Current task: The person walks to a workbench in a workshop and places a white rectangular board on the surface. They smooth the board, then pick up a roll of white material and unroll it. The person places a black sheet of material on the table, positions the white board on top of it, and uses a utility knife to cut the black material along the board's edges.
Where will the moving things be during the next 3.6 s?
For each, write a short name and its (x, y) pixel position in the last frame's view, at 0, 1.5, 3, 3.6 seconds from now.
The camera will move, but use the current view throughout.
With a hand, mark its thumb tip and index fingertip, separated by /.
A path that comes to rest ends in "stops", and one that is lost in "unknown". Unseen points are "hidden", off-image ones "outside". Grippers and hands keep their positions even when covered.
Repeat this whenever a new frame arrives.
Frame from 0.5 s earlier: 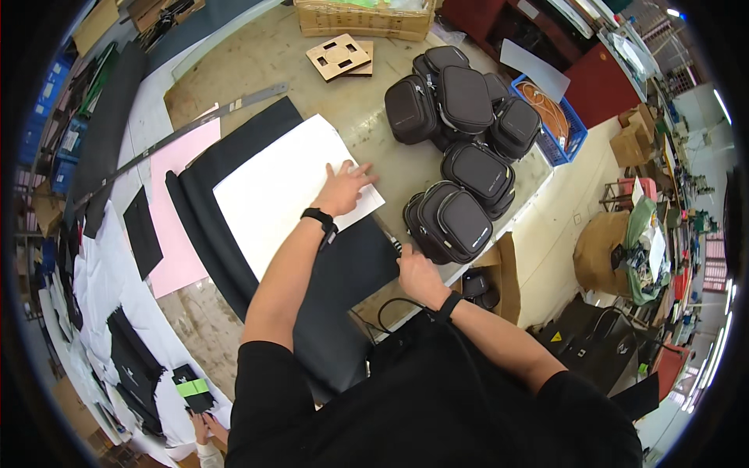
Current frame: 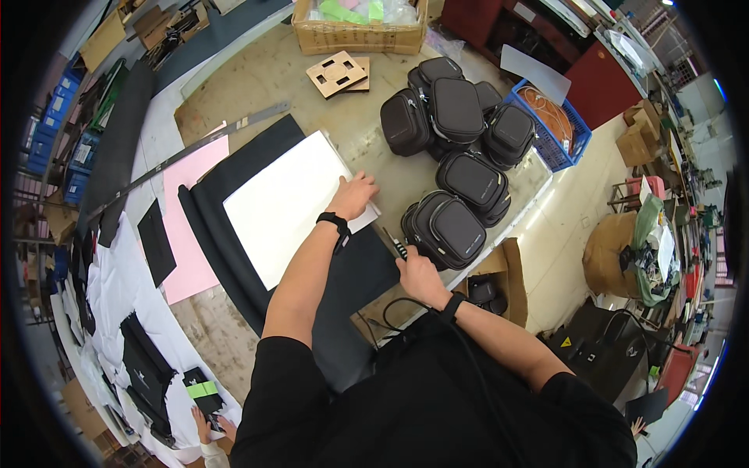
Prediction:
white rectangular board: (295, 205) (295, 205) (287, 204) (259, 264)
utility knife: (399, 248) (386, 215) (361, 224) (370, 200)
left hand: (362, 198)/(368, 196) (320, 349)/(316, 350) (291, 230)/(269, 236) (244, 301)/(233, 294)
right hand: (399, 262)/(409, 259) (379, 231)/(385, 223) (354, 244)/(358, 241) (361, 211)/(365, 214)

